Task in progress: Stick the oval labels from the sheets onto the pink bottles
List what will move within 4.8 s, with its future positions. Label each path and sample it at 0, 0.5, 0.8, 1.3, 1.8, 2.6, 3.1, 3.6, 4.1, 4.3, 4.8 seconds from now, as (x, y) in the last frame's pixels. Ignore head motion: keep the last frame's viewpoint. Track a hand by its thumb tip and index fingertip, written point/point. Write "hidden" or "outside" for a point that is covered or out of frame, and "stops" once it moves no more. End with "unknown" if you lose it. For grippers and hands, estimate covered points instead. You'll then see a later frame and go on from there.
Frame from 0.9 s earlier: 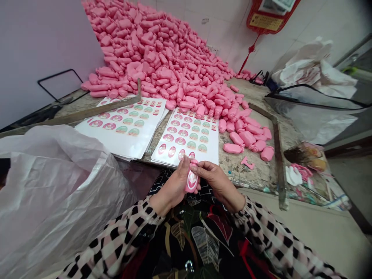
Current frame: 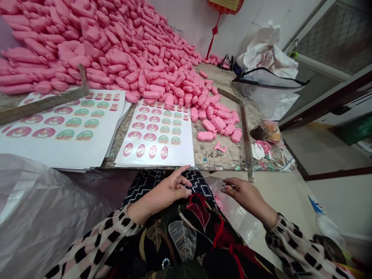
pink bottle: (206, 136) (201, 135) (178, 171) (152, 177) (162, 174) (163, 175) (164, 174) (165, 174) (163, 177) (161, 175) (142, 153)
pink oval label: (164, 153) (164, 153) (164, 153) (164, 153) (164, 153) (164, 153) (164, 153) (162, 153) (162, 149) (164, 147) (148, 149)
left hand: (191, 192)/(190, 168) (184, 183)/(186, 172) (169, 161)/(187, 171) (162, 177)/(161, 165) (160, 179)/(167, 161) (157, 178)/(168, 162) (161, 177)/(171, 158) (161, 177)/(171, 159) (160, 177)/(170, 160) (159, 178)/(169, 161) (133, 134)/(150, 138)
right hand: (223, 187)/(222, 183) (206, 140)/(203, 134) (192, 171)/(178, 162) (175, 148)/(173, 149) (171, 148)/(172, 148) (172, 150)/(172, 152) (170, 151)/(171, 154) (166, 150)/(171, 153) (167, 146)/(171, 149) (168, 144)/(173, 148) (155, 144)/(161, 147)

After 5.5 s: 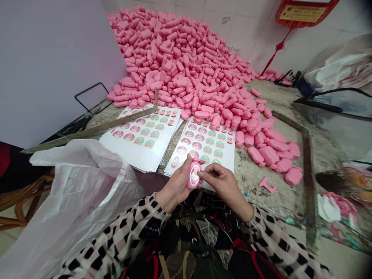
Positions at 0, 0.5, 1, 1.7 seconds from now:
pink bottle: (194, 174) (195, 177) (206, 183) (277, 253)
pink oval label: (195, 175) (195, 179) (208, 187) hidden
left hand: (191, 156)/(203, 163) (192, 159)/(202, 165) (214, 194)/(212, 172) (214, 201)/(213, 193)
right hand: (201, 173)/(204, 176) (201, 175)/(204, 173) (211, 177)/(209, 175) (280, 256)/(277, 253)

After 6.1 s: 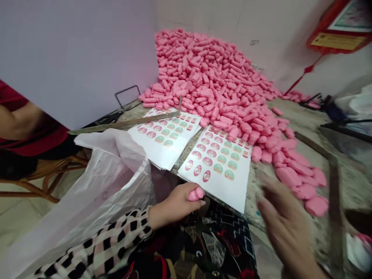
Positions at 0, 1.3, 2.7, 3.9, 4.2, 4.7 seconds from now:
pink oval label: (206, 176) (206, 176) (206, 176) (206, 176) (206, 176) (228, 155)
left hand: (204, 204)/(202, 199) (200, 198)/(211, 186) (200, 196)/(213, 184) (199, 197)/(212, 183) (199, 197)/(213, 184) (198, 197)/(211, 187)
right hand: (257, 204)/(251, 192) (215, 175)/(216, 176) (214, 180)/(214, 184) (210, 177)/(214, 183) (211, 177)/(215, 181) (236, 154)/(240, 158)

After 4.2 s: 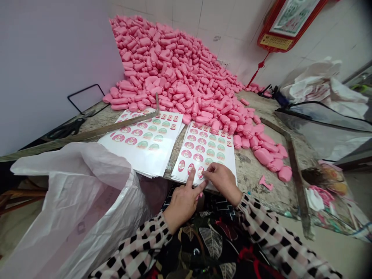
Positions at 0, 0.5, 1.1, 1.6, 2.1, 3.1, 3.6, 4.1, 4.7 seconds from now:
pink bottle: (200, 195) (196, 195) (190, 195) (197, 182) (199, 182) (201, 183) (213, 186) (251, 198) hidden
pink oval label: (201, 173) (220, 148) (208, 174) (201, 184) (201, 185) (201, 184) (217, 191) (252, 203) hidden
left hand: (197, 195)/(208, 179) (196, 195)/(206, 182) (190, 179)/(199, 185) (192, 163)/(200, 169) (193, 162)/(202, 170) (192, 160)/(205, 174) (221, 181)/(216, 177) (228, 216)/(229, 188) (233, 206)/(228, 192)
right hand: (204, 172)/(209, 175) (226, 145)/(229, 149) (211, 177)/(214, 180) (207, 184)/(210, 187) (206, 185)/(208, 187) (241, 156)/(242, 156) (219, 178)/(217, 178) (257, 198)/(250, 192) (279, 235)/(268, 225)

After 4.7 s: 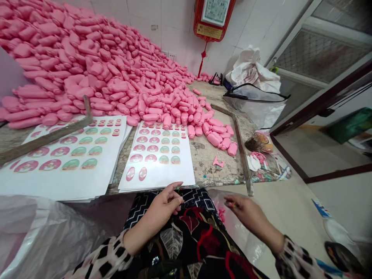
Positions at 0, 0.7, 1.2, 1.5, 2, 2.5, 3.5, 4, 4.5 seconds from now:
pink bottle: (214, 139) (209, 143) (159, 200) (140, 229) (138, 200) (145, 201) (146, 199) (146, 199) (126, 210)
left hand: (182, 198)/(182, 185) (180, 200)/(183, 190) (157, 189)/(169, 184) (156, 220)/(164, 220) (142, 201)/(145, 182) (144, 203)/(149, 184) (145, 202)/(150, 180) (145, 201)/(150, 181) (121, 194)/(138, 183)
right hand: (230, 204)/(224, 198) (208, 147)/(213, 145) (163, 191)/(162, 186) (136, 207)/(133, 198) (152, 168)/(153, 168) (149, 169)/(153, 169) (148, 173)/(153, 176) (145, 171)/(151, 172) (150, 176)/(158, 175)

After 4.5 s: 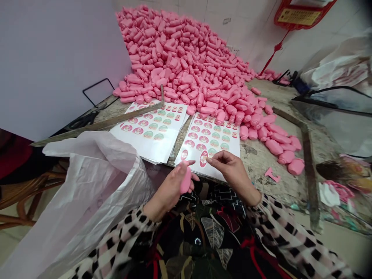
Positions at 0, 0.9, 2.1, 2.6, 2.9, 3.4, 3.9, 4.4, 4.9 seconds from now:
pink bottle: (185, 180) (194, 172) (233, 189) hidden hidden hidden hidden hidden hidden
pink bottle: (296, 167) (296, 167) (296, 167) (296, 167) (294, 165) (301, 158) (186, 177) stops
pink oval label: (203, 159) (195, 175) (234, 194) hidden hidden hidden hidden hidden hidden
left hand: (186, 166)/(194, 163) (189, 155)/(204, 164) (230, 208)/(234, 180) (233, 202)/(232, 192) (230, 201)/(230, 193) (229, 196)/(230, 188) (187, 162)/(192, 164) (184, 179)/(186, 165) (184, 178)/(188, 164)
right hand: (209, 160)/(214, 163) (202, 174)/(205, 176) (242, 186)/(240, 180) (283, 225)/(277, 219) (300, 167)/(302, 165) (294, 162)/(298, 155) (202, 167)/(198, 158) (193, 151)/(193, 152) (191, 151)/(192, 152)

